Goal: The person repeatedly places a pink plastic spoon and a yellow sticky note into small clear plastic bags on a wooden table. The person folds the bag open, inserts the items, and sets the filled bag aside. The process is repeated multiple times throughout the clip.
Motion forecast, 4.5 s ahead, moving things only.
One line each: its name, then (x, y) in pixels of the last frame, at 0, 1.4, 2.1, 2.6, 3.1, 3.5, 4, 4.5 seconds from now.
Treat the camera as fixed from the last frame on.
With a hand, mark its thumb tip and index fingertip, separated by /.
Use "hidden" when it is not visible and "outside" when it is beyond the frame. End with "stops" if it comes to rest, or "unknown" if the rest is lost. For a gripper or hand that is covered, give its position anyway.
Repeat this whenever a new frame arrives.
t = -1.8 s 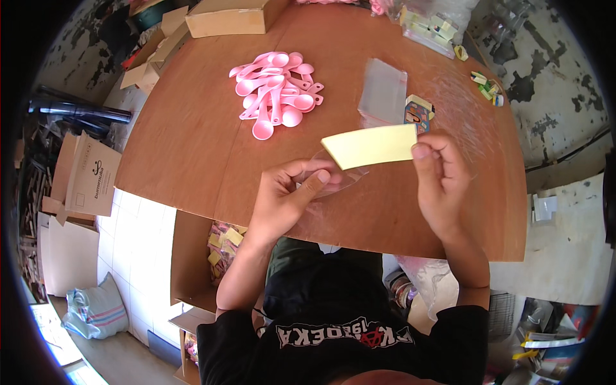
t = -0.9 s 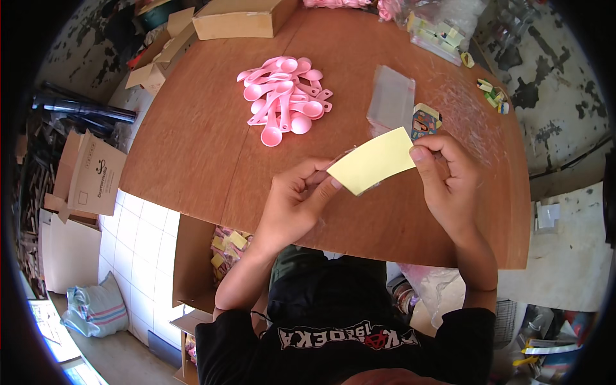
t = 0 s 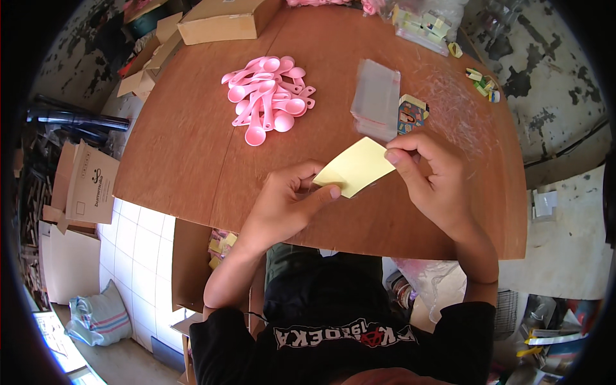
yellow paper card: (354, 167) (315, 189) (252, 204) (258, 201) (316, 192) (333, 200) (340, 213) (349, 229)
small clear plastic bag: (337, 178) (319, 179) (253, 185) (261, 180) (322, 171) (337, 177) (348, 156) (360, 206)
pink plastic spoon: hidden hidden hidden (272, 77) (342, 135) (349, 167) (345, 156) (351, 165)
left hand: (334, 186)/(336, 175) (318, 164)/(322, 152) (256, 186)/(249, 171) (264, 181)/(256, 170) (331, 179)/(318, 148) (351, 194)/(334, 146) (351, 170)/(333, 126) (353, 180)/(357, 165)
right hand: (392, 152)/(395, 146) (333, 185)/(327, 174) (287, 95)/(279, 93) (283, 84)/(280, 75) (354, 121)/(359, 86) (363, 145)/(353, 132) (376, 153)/(367, 139) (378, 165)/(373, 156)

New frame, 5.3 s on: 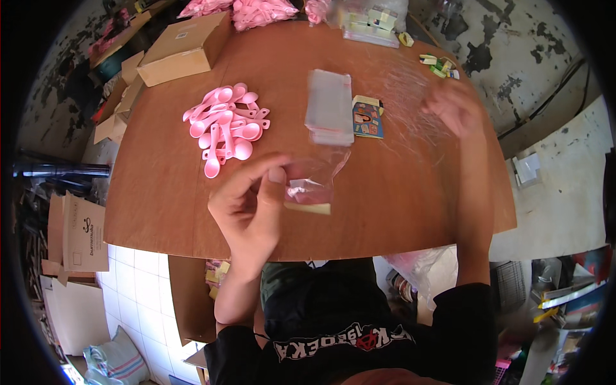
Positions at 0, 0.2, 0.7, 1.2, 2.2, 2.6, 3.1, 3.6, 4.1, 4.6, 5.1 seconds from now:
yellow paper card: (310, 207) (300, 201) (320, 195) (304, 204) (302, 206) (301, 206) (266, 308) (239, 281) hidden hidden hidden
small clear plastic bag: (312, 183) (304, 181) (315, 178) (301, 186) (302, 195) (301, 196) (275, 302) (239, 281) hidden hidden hidden
pink plastic spoon: (303, 190) (298, 185) (304, 178) (291, 179) (289, 184) (289, 185) hidden hidden hidden hidden hidden
left hand: (278, 168)/(284, 157) (278, 154)/(287, 145) (302, 175)/(290, 140) (293, 181)/(288, 160) (272, 184)/(284, 173) (270, 189)/(282, 176) (264, 296)/(268, 288) (230, 263)/(222, 255) (228, 273)/(216, 265) (259, 290)/(264, 281) (313, 204)/(321, 187)
right hand: (445, 101)/(436, 96) (410, 108)/(409, 96) (321, 171)/(318, 162) (322, 168)/(317, 155) (334, 171)/(319, 172) (329, 178)/(318, 176) (332, 249)/(329, 241) (280, 315)/(284, 278) (298, 222)/(291, 217) (305, 130)/(321, 122) (332, 108)/(334, 111)

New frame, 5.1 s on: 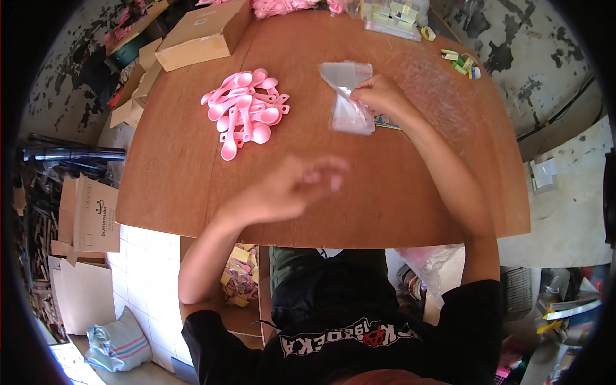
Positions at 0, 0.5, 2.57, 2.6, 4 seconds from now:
stack of clear plastic bags: (350, 96) (342, 92) (363, 148) (364, 145) (352, 83)
left hand: (334, 190)/(343, 173) (342, 96)/(341, 100) (328, 155)/(332, 122) (328, 144)/(331, 110) (322, 116)/(334, 102)
right hand: (357, 96)/(358, 100) (351, 97)/(352, 105) (398, 162)/(396, 148) (395, 161)/(394, 150) (362, 109)/(363, 108)

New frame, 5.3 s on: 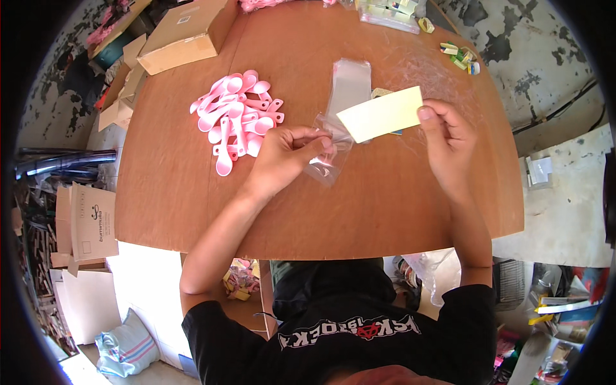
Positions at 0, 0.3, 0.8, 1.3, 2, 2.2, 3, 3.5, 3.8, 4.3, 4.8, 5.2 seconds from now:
yellow paper card: (381, 114) (362, 120) (347, 181) (384, 123) (334, 159) (337, 164) (330, 170) (332, 177) (323, 197) (312, 202) (320, 192) (285, 203)
small clear plastic bag: (327, 152) (333, 160) (340, 141) (329, 168) (325, 166) (331, 167) (333, 168) (336, 172) (334, 177) (320, 192) (326, 184) (285, 190)
left hand: (328, 142)/(331, 141) (332, 147)/(336, 146) (322, 148)/(313, 121) (330, 155)/(331, 134) (335, 163)/(337, 151) (339, 171)/(338, 161) (342, 173)/(344, 160) (346, 177)/(350, 152) (344, 211)/(338, 184) outside (299, 217)/(286, 206) (293, 194)/(286, 179)
right hand: (421, 109)/(418, 105) (399, 110)/(397, 107) (367, 150)/(358, 154) (415, 126)/(411, 121) (370, 151)/(369, 142) (367, 156)/(363, 149) (364, 166)/(356, 157) (362, 176)/(350, 162) (348, 188)/(337, 178) (347, 193)/(338, 182) (350, 184)/(340, 175) (305, 159)/(295, 153)

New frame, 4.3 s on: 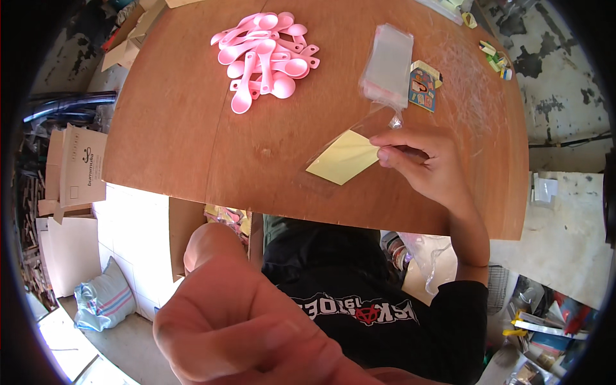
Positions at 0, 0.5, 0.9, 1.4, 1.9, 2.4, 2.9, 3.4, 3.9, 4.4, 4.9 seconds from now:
yellow paper card: (344, 157) (356, 147) (310, 152) (307, 153) (333, 139) (360, 144) (364, 142) (369, 173) (366, 180) (380, 183) (367, 186)
small clear plastic bag: (354, 147) (364, 140) (313, 138) (313, 138) (342, 124) (369, 135) (378, 131) (379, 159) (381, 159) (387, 163) (380, 161)
pink plastic spoon: hidden hidden hidden (297, 50) (415, 74) (414, 105) (394, 116) (386, 144) (388, 169) (391, 171) (391, 163)
left hand: outside (343, 166)/(331, 150) (322, 143)/(316, 126) (322, 140)/(318, 120) (353, 131)/(351, 106) (380, 140)/(380, 118) (381, 114)/(384, 119) (366, 141)/(382, 126) (367, 154)/(383, 134) (373, 153)/(387, 133) (360, 148)/(367, 122)
right hand: (385, 154)/(377, 141) (390, 146)/(383, 133) (344, 109)/(334, 99) (329, 56)/(320, 47) (463, 70)/(455, 57) (455, 91)/(446, 80) (424, 108)/(429, 99) (401, 130)/(408, 121) (446, 117)/(446, 110) (409, 141)/(416, 138) (494, 131)/(491, 123)

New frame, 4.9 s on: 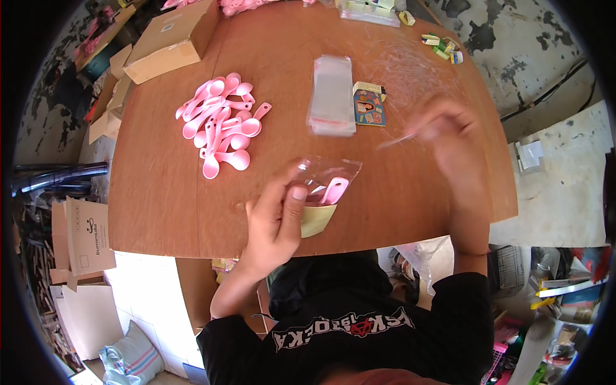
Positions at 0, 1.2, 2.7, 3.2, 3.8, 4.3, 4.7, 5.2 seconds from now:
yellow paper card: (317, 218) (307, 189) (309, 202) (311, 206) (301, 237) hidden hidden hidden
small clear plastic bag: (322, 194) (306, 179) (310, 197) (311, 201) (302, 231) (232, 268) hidden hidden
pink plastic spoon: (333, 193) (310, 170) (307, 176) (307, 179) (307, 212) hidden hidden hidden
left hand: (301, 188)/(303, 164) (316, 189)/(305, 162) (282, 184)/(290, 178) (276, 194)/(291, 183) (283, 241)/(281, 218) (241, 280)/(238, 282) (288, 207)/(273, 210) (315, 136)/(316, 124)
right hand: (425, 129)/(420, 122) (315, 159)/(308, 140) (333, 169)/(320, 168) (326, 179)/(318, 174) (328, 191)/(319, 179) (341, 109)/(347, 108) (340, 115)/(344, 112) (346, 108)/(345, 110)

